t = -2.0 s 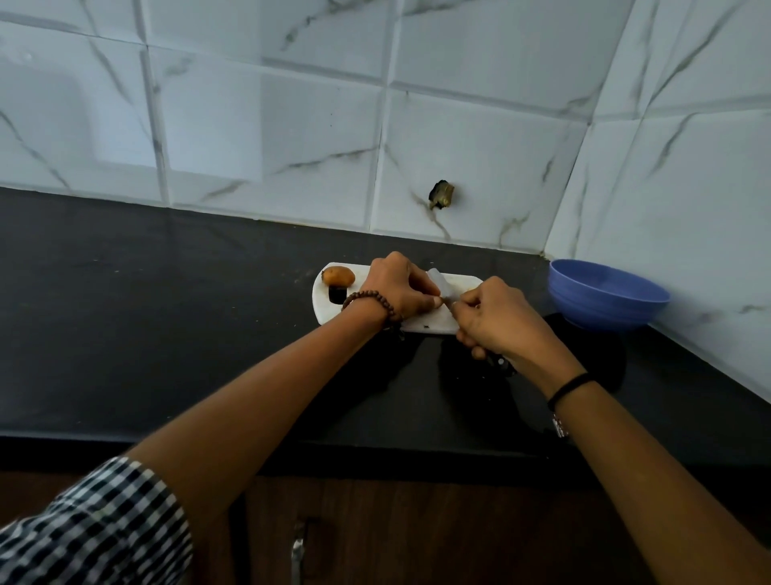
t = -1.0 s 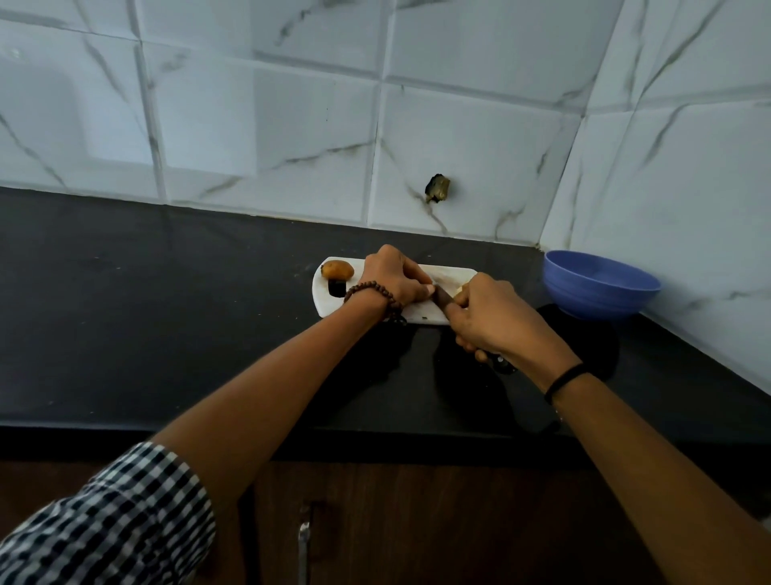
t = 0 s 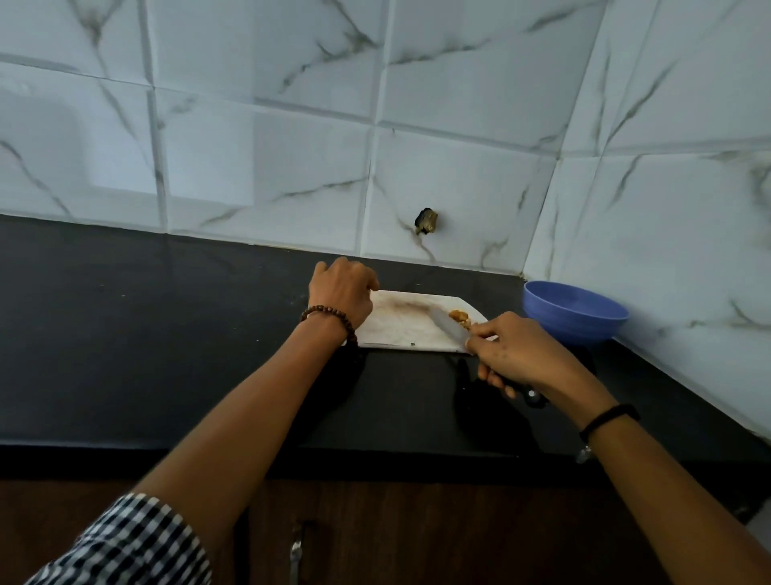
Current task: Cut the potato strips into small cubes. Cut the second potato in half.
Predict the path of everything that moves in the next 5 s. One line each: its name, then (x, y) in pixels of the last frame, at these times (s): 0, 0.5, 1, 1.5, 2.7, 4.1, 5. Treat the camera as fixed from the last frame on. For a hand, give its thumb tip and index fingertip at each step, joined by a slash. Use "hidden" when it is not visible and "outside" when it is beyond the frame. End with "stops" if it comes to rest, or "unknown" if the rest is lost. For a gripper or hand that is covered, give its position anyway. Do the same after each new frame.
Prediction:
kitchen knife with black handle: (470, 341) (452, 324) (445, 305) (432, 309) (393, 299) (454, 316) (400, 287)
small brown potato: hidden hidden (396, 307) (392, 313) (385, 311) (388, 311) (357, 273)
left hand: (362, 280)/(378, 277) (348, 286)/(328, 293) (406, 323)/(399, 296) (395, 320)/(387, 302) (391, 316)/(382, 307) (381, 308)/(384, 297) (360, 270)/(364, 287)
right hand: (465, 335)/(459, 345) (441, 322)/(442, 334) (437, 310)/(436, 307) (431, 309)/(425, 304) (396, 309)/(406, 302) (438, 329)/(453, 329) (389, 314)/(398, 308)

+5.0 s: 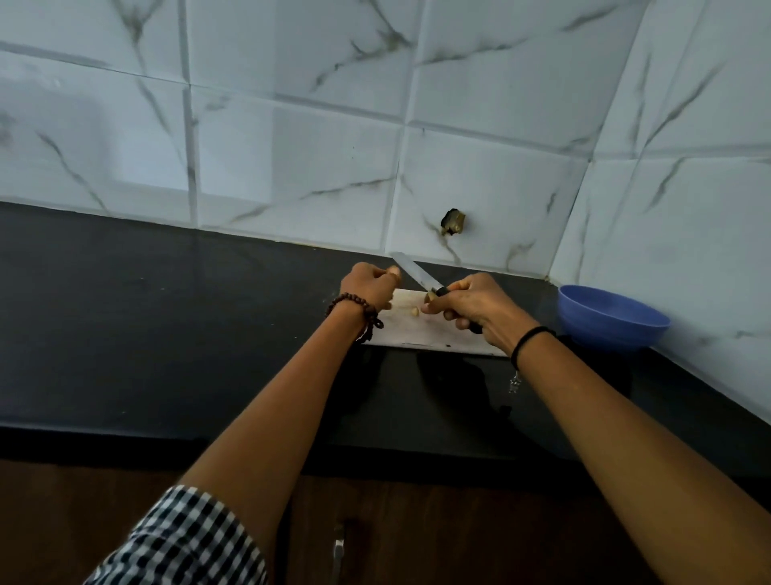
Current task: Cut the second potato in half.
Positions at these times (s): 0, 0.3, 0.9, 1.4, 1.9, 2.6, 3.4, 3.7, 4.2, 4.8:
kitchen knife with black handle: (435, 287) (421, 283) (424, 290) (478, 315) (481, 320) (479, 313) (468, 316) (456, 314) (444, 307) (470, 347)
small brown potato: (393, 273) (385, 284) (391, 278) (384, 288) (402, 299) (430, 315) (439, 319) (439, 320) (433, 317) (433, 316)
left hand: (395, 269)/(398, 287) (382, 264)/(392, 280) (406, 272)/(393, 287) (391, 301)/(378, 282) (387, 261)/(387, 271) (454, 329)/(437, 292) (441, 319)/(438, 310) (439, 319)/(436, 313) (435, 317)/(431, 313) (438, 319)/(433, 305)
right hand: (424, 314)/(432, 308) (405, 293)/(415, 298) (422, 286)/(420, 301) (475, 319)/(482, 315) (478, 325)/(485, 321) (479, 315)/(486, 313) (467, 317)/(464, 310) (456, 318)/(455, 317) (455, 320)/(458, 313) (479, 357)/(485, 351)

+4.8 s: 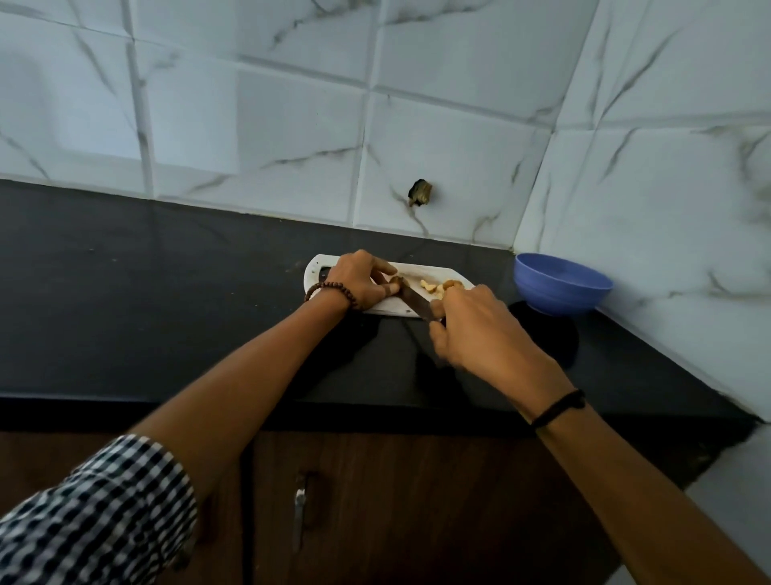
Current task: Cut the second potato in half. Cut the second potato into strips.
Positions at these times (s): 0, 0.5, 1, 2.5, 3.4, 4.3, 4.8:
kitchen knife with black handle: (426, 311) (449, 273) (409, 247) (425, 290) (408, 281) (449, 308) (416, 268)
small brown potato: (395, 283) (391, 279) (377, 272) (401, 293) (400, 293) (400, 292) (380, 265)
left hand: (399, 286)/(395, 273) (392, 277)/(380, 271) (383, 275)/(376, 266) (404, 293)/(396, 285) (402, 291)/(396, 284) (401, 292)/(397, 283) (378, 258)/(376, 256)
right hand: (434, 319)/(440, 314) (434, 289)/(453, 293) (399, 277)/(413, 271) (424, 291)/(423, 294) (412, 295)/(416, 292) (445, 310)/(448, 308) (395, 295)/(413, 285)

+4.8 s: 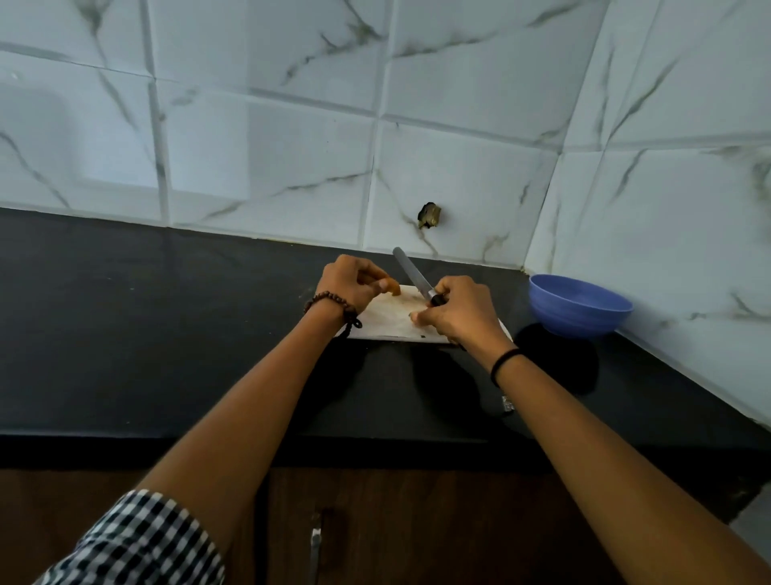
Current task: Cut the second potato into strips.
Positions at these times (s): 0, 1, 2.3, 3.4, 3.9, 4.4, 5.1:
kitchen knife with black handle: (430, 293) (468, 308) (446, 322) (439, 319) (436, 320) (481, 331) (445, 294)
small brown potato: (393, 289) (425, 320) stops
left hand: (391, 283)/(389, 281) (422, 303)/(424, 298) (425, 316)/(419, 313) (432, 320)/(427, 314) (424, 317)/(418, 320) (427, 314)/(416, 317) (430, 312)/(423, 308)
right hand: (408, 320)/(427, 310) (460, 314)/(465, 325) (449, 320)/(446, 326) (442, 325)/(443, 328) (440, 332)/(445, 333) (473, 335)/(475, 324) (438, 314)/(441, 305)

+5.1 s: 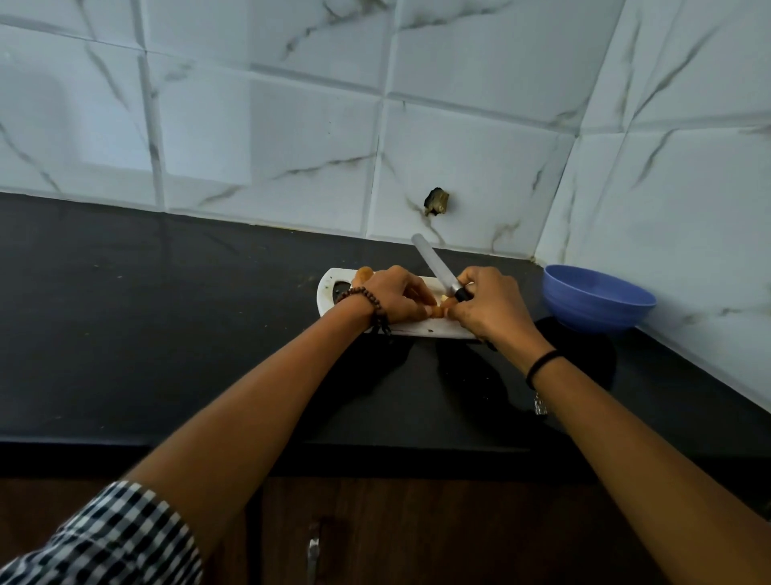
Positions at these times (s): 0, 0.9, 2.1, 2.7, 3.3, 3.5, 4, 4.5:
kitchen knife with black handle: (454, 286) (447, 306) (487, 321) (480, 326) (456, 311) (447, 307) stops
potato slice: hidden hidden hidden (386, 307) (402, 310) (403, 314) (408, 309) (406, 303)
left hand: (437, 304)/(431, 300) (448, 313)/(440, 306) (419, 285)/(430, 282) (400, 286)/(386, 286) (406, 311)/(408, 301) (406, 315)/(408, 305) (413, 313)/(416, 305) (409, 294)/(408, 290)
right hand: (447, 306)/(450, 297) (450, 314)/(456, 321) (483, 322)/(479, 305) (477, 325)/(474, 300) (455, 308)/(451, 286) (448, 306)/(444, 286) stops

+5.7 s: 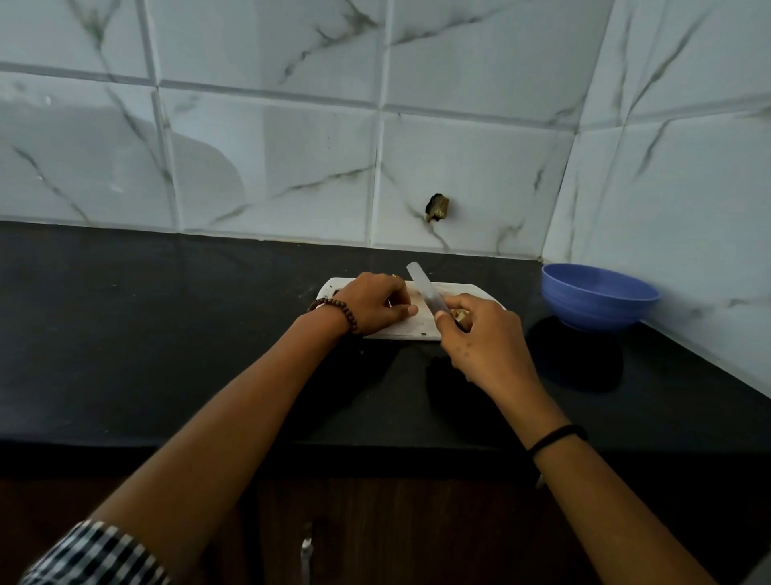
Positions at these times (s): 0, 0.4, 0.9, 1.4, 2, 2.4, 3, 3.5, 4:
kitchen knife with black handle: (441, 310) (440, 308) (440, 313) (418, 309) (459, 321) (432, 319) (426, 332) (442, 322) (472, 329)
left hand: (415, 307)/(405, 303) (416, 310)/(413, 294) (411, 308)/(405, 301) (410, 310)/(405, 301) (408, 310)/(403, 301) (400, 311)/(399, 306) (399, 305)/(397, 301) (376, 293)/(396, 291) (368, 284)/(378, 275)
right hand: (436, 309)/(436, 294) (437, 309)/(436, 293) (438, 312)/(436, 297) (426, 314)/(432, 322) (462, 323)/(459, 316) (430, 320)/(435, 319) (432, 339)/(442, 339) (443, 320)/(439, 323) (466, 331)/(474, 312)

